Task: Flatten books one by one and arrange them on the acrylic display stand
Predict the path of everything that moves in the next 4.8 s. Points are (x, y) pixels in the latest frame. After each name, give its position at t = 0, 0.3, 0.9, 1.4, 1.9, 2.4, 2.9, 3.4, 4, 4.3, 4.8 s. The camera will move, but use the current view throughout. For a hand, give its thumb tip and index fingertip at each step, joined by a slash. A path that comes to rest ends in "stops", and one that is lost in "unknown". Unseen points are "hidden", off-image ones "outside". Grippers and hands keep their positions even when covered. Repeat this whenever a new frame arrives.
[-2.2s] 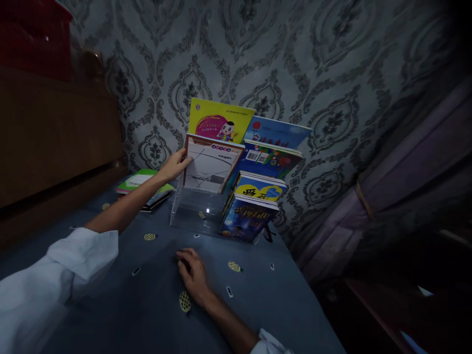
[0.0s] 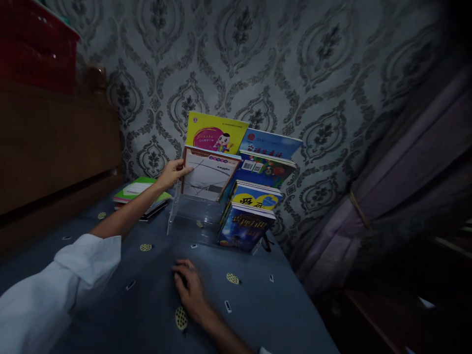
green children's picture book: (140, 189) (140, 189) (140, 189) (140, 189) (138, 191) (136, 194) (134, 196) (123, 233) (123, 264) (127, 274) (158, 319)
left hand: (195, 169)/(191, 169) (194, 172)/(193, 170) (181, 166)/(182, 166) (153, 207)/(148, 197) unknown
right hand: (177, 276)/(169, 270) (176, 277)/(169, 270) (176, 275)/(168, 269) (176, 275)/(168, 270) (176, 275)/(168, 270) (175, 275)/(166, 271) (175, 275)/(166, 271) (175, 275)/(165, 272) (174, 275)/(165, 272) (173, 277)/(164, 273) (182, 275)/(178, 263)

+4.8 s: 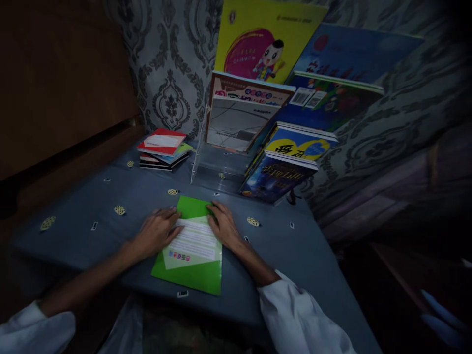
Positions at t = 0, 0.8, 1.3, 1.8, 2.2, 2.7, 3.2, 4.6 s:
green children's picture book: (192, 242) (211, 236) stops
left hand: (181, 226)/(182, 216) (195, 209)/(198, 202) (197, 207)/(200, 200) (203, 208)/(208, 201) (221, 212)/(228, 205) (231, 212)/(241, 208) (232, 212)/(240, 210) (218, 210)/(219, 203)
right hand: (209, 216)/(204, 206) (222, 211)/(218, 202) (229, 218)/(225, 208) (241, 210)/(235, 201) (246, 205)/(240, 198) (248, 205)/(240, 198) (246, 205)/(240, 198) (240, 211)/(234, 200)

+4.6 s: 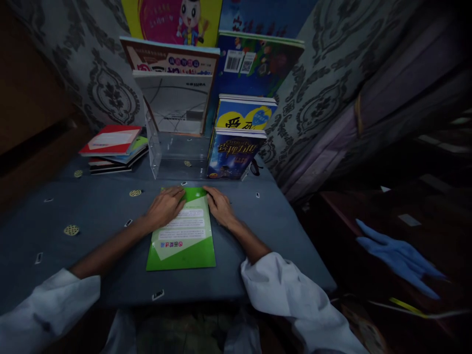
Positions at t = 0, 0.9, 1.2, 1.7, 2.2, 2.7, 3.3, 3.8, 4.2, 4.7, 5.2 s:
left hand: (185, 200)/(187, 193) (204, 200)/(210, 195) (205, 207)/(209, 203) (205, 228)/(211, 220) (205, 222)/(210, 218) (205, 199)/(210, 196) (206, 227)/(213, 220) (207, 269)/(217, 260) (204, 281)/(215, 267) (193, 290)/(205, 271) (151, 295)/(164, 275)
right hand: (207, 195)/(199, 186) (209, 195)/(202, 188) (210, 203)/(201, 195) (212, 224)/(202, 212) (213, 235)/(203, 219) (198, 267)/(197, 226) (200, 274)/(211, 218) (202, 268)/(206, 222) (209, 267)/(202, 241) (214, 277)/(203, 256) (207, 280)/(192, 266)

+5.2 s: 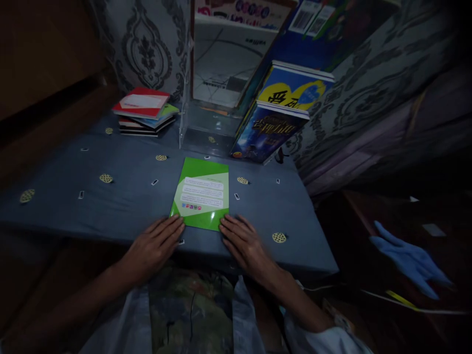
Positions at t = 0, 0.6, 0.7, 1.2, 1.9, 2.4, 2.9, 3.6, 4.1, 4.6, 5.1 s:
green children's picture book: (202, 192) (202, 192) (203, 193) (211, 203) (213, 207) (210, 207) (208, 207) (205, 211) (198, 209) (197, 208) (200, 204)
left hand: (176, 241)/(189, 228) (169, 237)/(180, 226) (169, 235)/(180, 225) (167, 211)/(176, 204) (178, 194)/(182, 187) (179, 195)/(181, 189) (183, 195)/(186, 188) (221, 186)/(224, 179) (204, 178)/(203, 173) (205, 178)/(208, 169) (205, 177)/(205, 166)
right hand: (224, 240)/(214, 226) (173, 211)/(165, 202) (175, 205)/(169, 195) (182, 197)/(180, 185) (183, 193)/(177, 183) (213, 188)/(208, 177) (231, 187)/(227, 176) (227, 183)/(222, 174) (208, 172)/(197, 168) (232, 189)/(225, 180) (235, 185)/(226, 180)

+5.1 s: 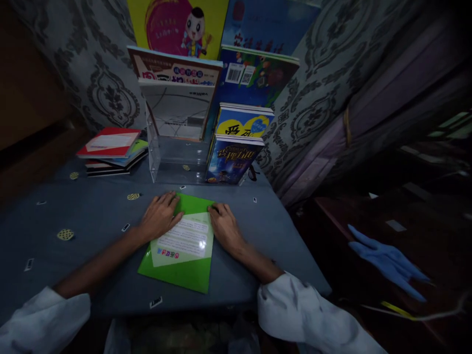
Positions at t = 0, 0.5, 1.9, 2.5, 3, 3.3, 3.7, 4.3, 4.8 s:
green children's picture book: (181, 240) (185, 232) (184, 232) (184, 231) (181, 242) (178, 258) (175, 262) (198, 193) (189, 228)
left hand: (181, 211)/(180, 198) (182, 207)/(182, 196) (203, 209)/(203, 195) (185, 208)/(185, 192) (185, 213)/(186, 197) (184, 223)/(187, 207) (179, 220)/(186, 212) (162, 196)/(172, 211) (168, 208)/(163, 212)
right hand: (212, 214)/(204, 209) (208, 205)/(198, 199) (209, 206)/(203, 196) (210, 223)/(203, 210) (208, 307)/(204, 252) (209, 299)/(196, 276) (212, 277)/(195, 267) (224, 182)/(232, 201) (203, 197)/(214, 209)

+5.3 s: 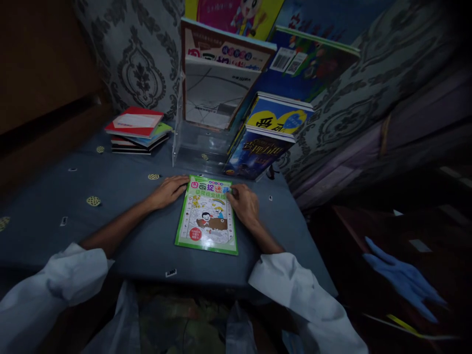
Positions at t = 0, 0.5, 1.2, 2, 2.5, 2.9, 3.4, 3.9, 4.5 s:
left hand: (186, 186)/(192, 182) (186, 184)/(194, 178) (182, 184)/(191, 177) (175, 217)/(189, 211) (167, 267)/(184, 249) (174, 257)/(184, 242) (175, 253)/(185, 242) (175, 253)/(185, 240) (189, 207)/(192, 199)
right hand: (227, 193)/(227, 190) (185, 242)/(172, 241) (192, 192)/(185, 186) (194, 188)/(188, 182) (194, 189)/(187, 182) (190, 200)/(182, 195) (183, 231)/(172, 226) (187, 193)/(182, 184) (190, 187)/(185, 177)

